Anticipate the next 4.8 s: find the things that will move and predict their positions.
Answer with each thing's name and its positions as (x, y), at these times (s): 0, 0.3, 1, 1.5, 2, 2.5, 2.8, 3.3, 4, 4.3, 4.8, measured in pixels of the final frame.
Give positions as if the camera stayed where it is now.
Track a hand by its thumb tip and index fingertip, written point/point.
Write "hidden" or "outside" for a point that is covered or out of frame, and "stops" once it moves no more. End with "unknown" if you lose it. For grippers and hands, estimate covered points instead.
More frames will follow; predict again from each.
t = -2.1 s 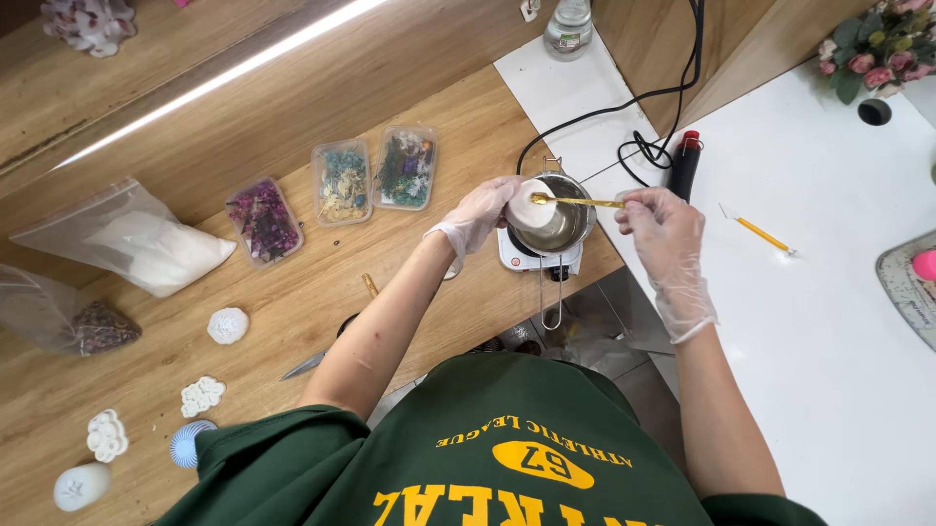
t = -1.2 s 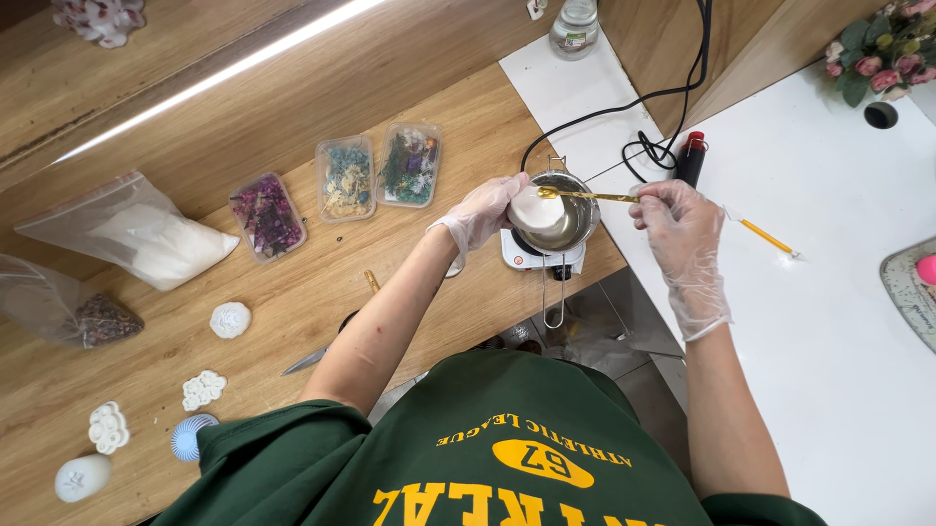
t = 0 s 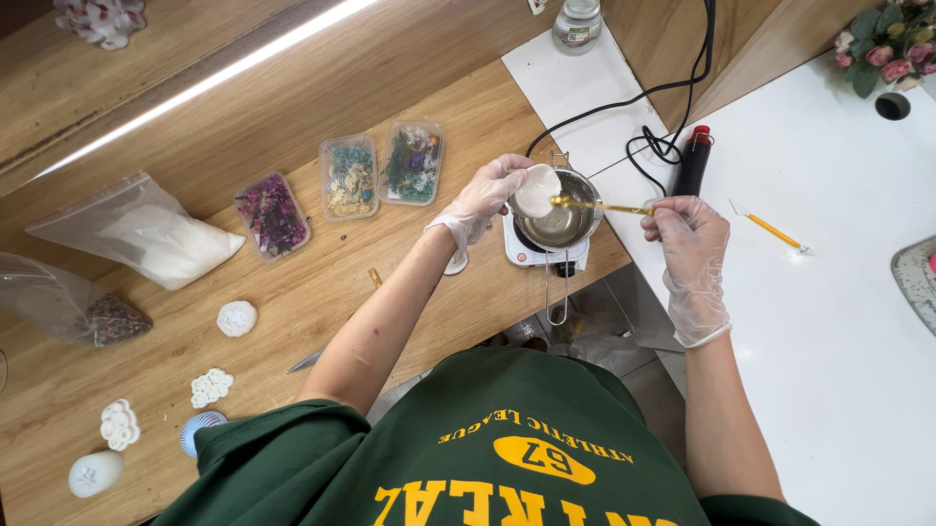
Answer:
white cylindrical wax candle: (537, 191) (539, 191) (532, 214) (534, 217) (541, 212) (544, 176) (536, 167) (537, 181) (550, 197) (547, 195) (543, 209)
long gold spoon: (604, 206) (600, 207) (584, 194) (586, 196) (598, 189) (632, 180) (587, 218) (620, 202) (607, 194) (604, 191) (591, 201)
left hand: (524, 172)/(532, 168) (529, 170)/(536, 167) (524, 157)/(551, 181) (528, 159)/(556, 189) (527, 163)/(555, 181) (524, 177)/(537, 154) (518, 181)/(519, 152) (522, 178)/(527, 168) (532, 182)/(539, 176) (525, 173)/(536, 173) (529, 173)/(552, 186)
right hand: (660, 209)/(655, 208) (655, 209)/(649, 209) (638, 187)/(628, 187) (643, 186)/(628, 185) (660, 182)/(647, 181) (689, 193)/(681, 188) (623, 214)/(618, 213) (674, 208)/(663, 204) (658, 192)/(647, 192) (658, 195)/(648, 194) (651, 195)/(641, 196)

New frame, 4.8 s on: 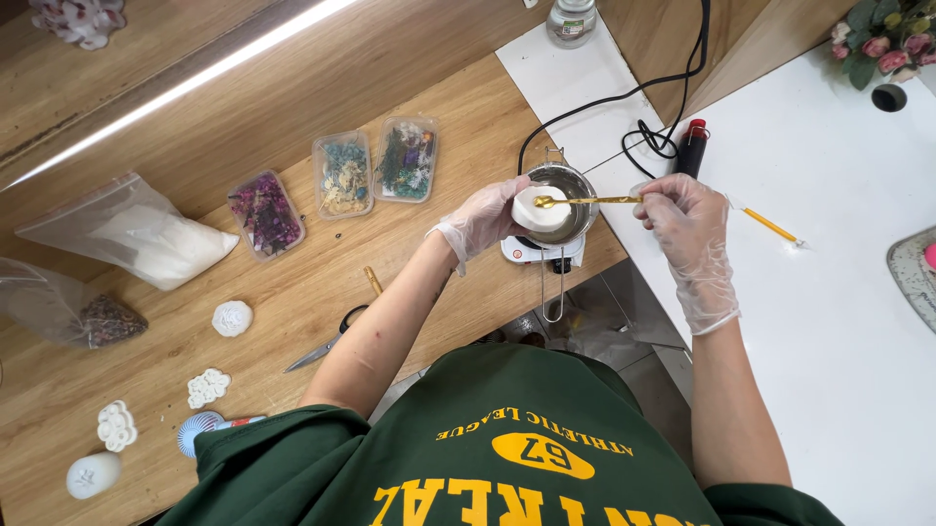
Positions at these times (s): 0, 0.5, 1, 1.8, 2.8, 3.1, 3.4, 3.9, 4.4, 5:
white cylindrical wax candle: (541, 209) (539, 210) (545, 207) (529, 193) (542, 186) (543, 184) (539, 180) (539, 179) (540, 193) (531, 184)
long gold spoon: (589, 200) (593, 193) (606, 200) (586, 202) (591, 199) (597, 200) (609, 194) (614, 201) (581, 208) (598, 195)
left hand: (527, 173)/(550, 186) (526, 173)/(547, 187) (530, 178)/(542, 185) (519, 187)/(523, 177) (524, 186)/(530, 168) (526, 184)/(531, 165) (523, 181)/(528, 164) (523, 183)/(523, 156) (534, 195)/(530, 162) (512, 181)/(518, 160)
right hand: (649, 194)/(639, 195) (651, 190)/(642, 188) (664, 194)/(656, 195) (620, 201)/(615, 204) (646, 197)/(635, 197) (653, 202)/(644, 199) (666, 196)/(657, 196) (670, 203)/(664, 202) (610, 208)/(604, 208) (654, 202)/(646, 202)

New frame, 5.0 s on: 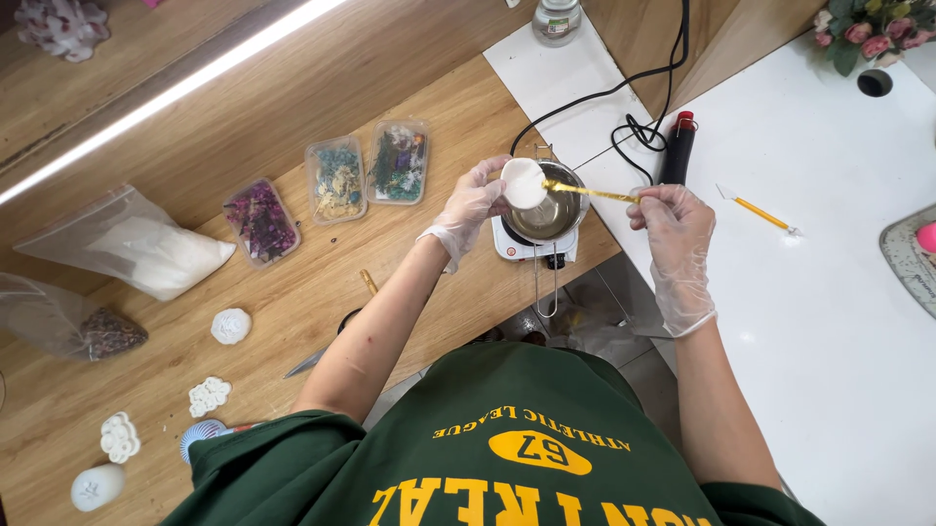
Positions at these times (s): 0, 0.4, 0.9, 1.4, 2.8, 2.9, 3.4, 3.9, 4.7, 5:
white cylindrical wax candle: (524, 183) (527, 181) (532, 175) (536, 194) (547, 172) (542, 170) (537, 164) (537, 175) (541, 168) (543, 182)
long gold spoon: (591, 191) (585, 200) (591, 196) (617, 173) (582, 180) (583, 186) (593, 184) (603, 210) (582, 219) (572, 217)
left hand: (505, 180)/(510, 159) (509, 181)/(511, 152) (517, 177)/(515, 152) (514, 180)/(517, 173) (525, 172)/(535, 151) (521, 169)/(530, 147) (517, 169)/(519, 149) (529, 169)/(525, 144) (539, 149)/(533, 134) (545, 173)/(545, 144)
right hand: (647, 197)/(639, 197) (639, 201)/(629, 200) (642, 204)/(632, 203) (669, 186)/(659, 182) (630, 185)/(622, 183) (636, 190)/(626, 186) (654, 189)/(643, 188) (650, 217)/(641, 212) (617, 222)/(617, 207) (604, 217)/(606, 201)

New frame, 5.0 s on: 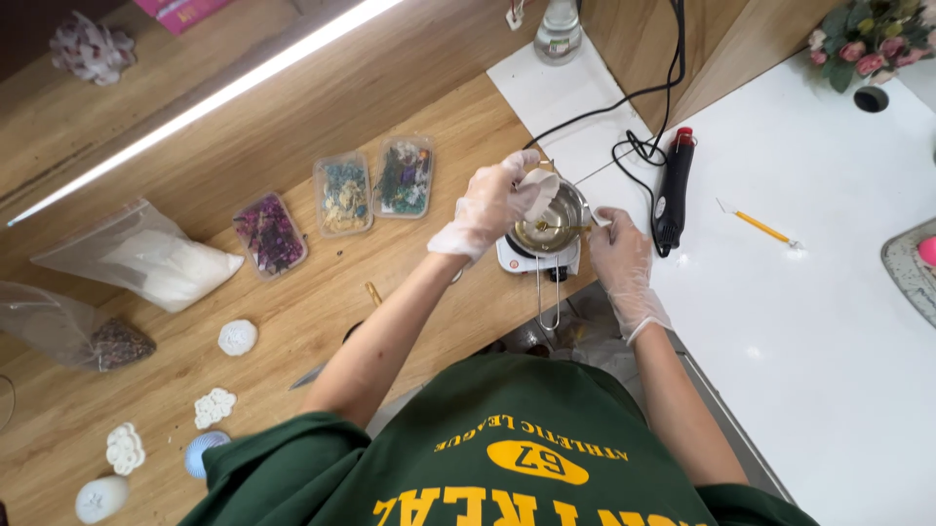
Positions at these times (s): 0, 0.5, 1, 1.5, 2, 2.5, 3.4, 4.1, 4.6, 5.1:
white cylindrical wax candle: (538, 194) (540, 194) (536, 195) (537, 193) (536, 214) (506, 206) (520, 202) (530, 192) (532, 182) (537, 175)
left hand: (539, 186)/(539, 158) (538, 196)/(534, 165) (528, 200)/(525, 171) (519, 198)/(523, 176) (515, 212)/(527, 191) (472, 203)/(501, 188) (488, 185)/(533, 183) (495, 185)/(545, 175) (497, 175)/(533, 163) (502, 163)/(525, 142)
right hand: (599, 229)/(601, 213) (597, 240)/(607, 221) (624, 241)/(639, 220) (550, 250)/(533, 202) (571, 237)/(546, 182) (566, 202)/(558, 182) (541, 221)/(545, 199) (540, 217)/(554, 198) (546, 210)/(554, 198) (544, 204)/(563, 185)

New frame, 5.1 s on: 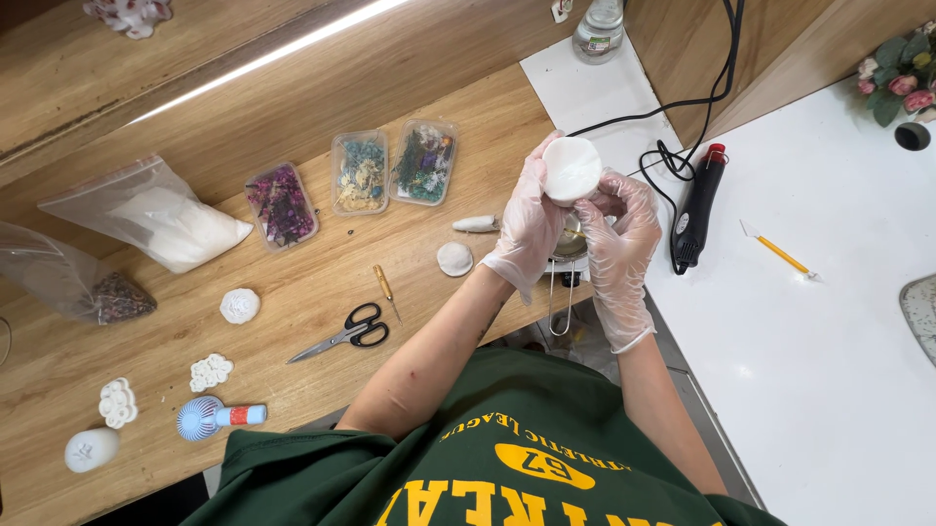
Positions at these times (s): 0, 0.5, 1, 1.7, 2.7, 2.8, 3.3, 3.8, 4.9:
white cylindrical wax candle: (570, 171) (566, 177) (564, 175) (561, 174) (552, 218) (553, 215) (554, 202) (562, 203) (630, 214)
left hand: (536, 154)/(560, 136) (538, 172)/(549, 145) (539, 176)/(538, 147) (547, 178)/(529, 149) (546, 181)/(565, 195) (545, 181)/(564, 191) (539, 171)/(560, 179) (534, 174)/(560, 178) (568, 203)/(567, 201)
right hand: (575, 202)/(597, 184) (583, 207)/(592, 196) (577, 207)/(587, 197) (566, 213)/(569, 206) (590, 190)/(570, 190) (586, 191)/(571, 192) (592, 199)/(585, 193) (562, 224)/(583, 180) (655, 227)/(655, 195)

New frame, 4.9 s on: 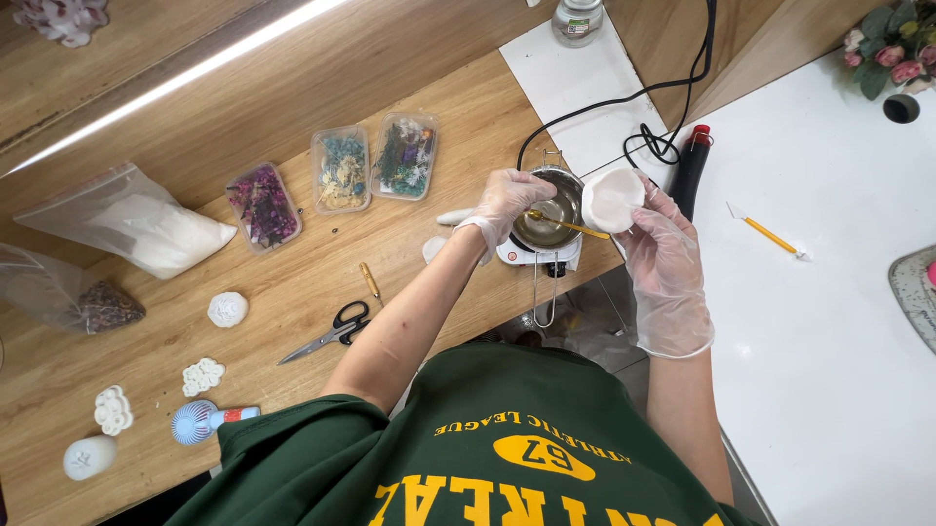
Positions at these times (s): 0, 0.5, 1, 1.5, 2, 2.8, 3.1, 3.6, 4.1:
white cylindrical wax candle: (613, 200) (610, 202) (604, 206) (602, 209) (602, 207) (607, 207) (606, 204) (561, 166) (546, 154)
left hand: (553, 193)/(552, 190) (544, 172)/(550, 177) (547, 179)/(549, 182) (547, 182)/(554, 184) (552, 192)/(554, 178) (550, 171)/(560, 170) (534, 137)/(569, 158) (475, 142)/(551, 131) (474, 147)/(532, 134)
right hand: (638, 213)/(638, 180) (635, 214)/(632, 182) (629, 216)/(627, 183) (629, 218)/(624, 186) (628, 217)/(625, 186) (634, 217)/(634, 189) (632, 214)/(632, 185) (590, 170)/(595, 142) (516, 204)/(517, 192)

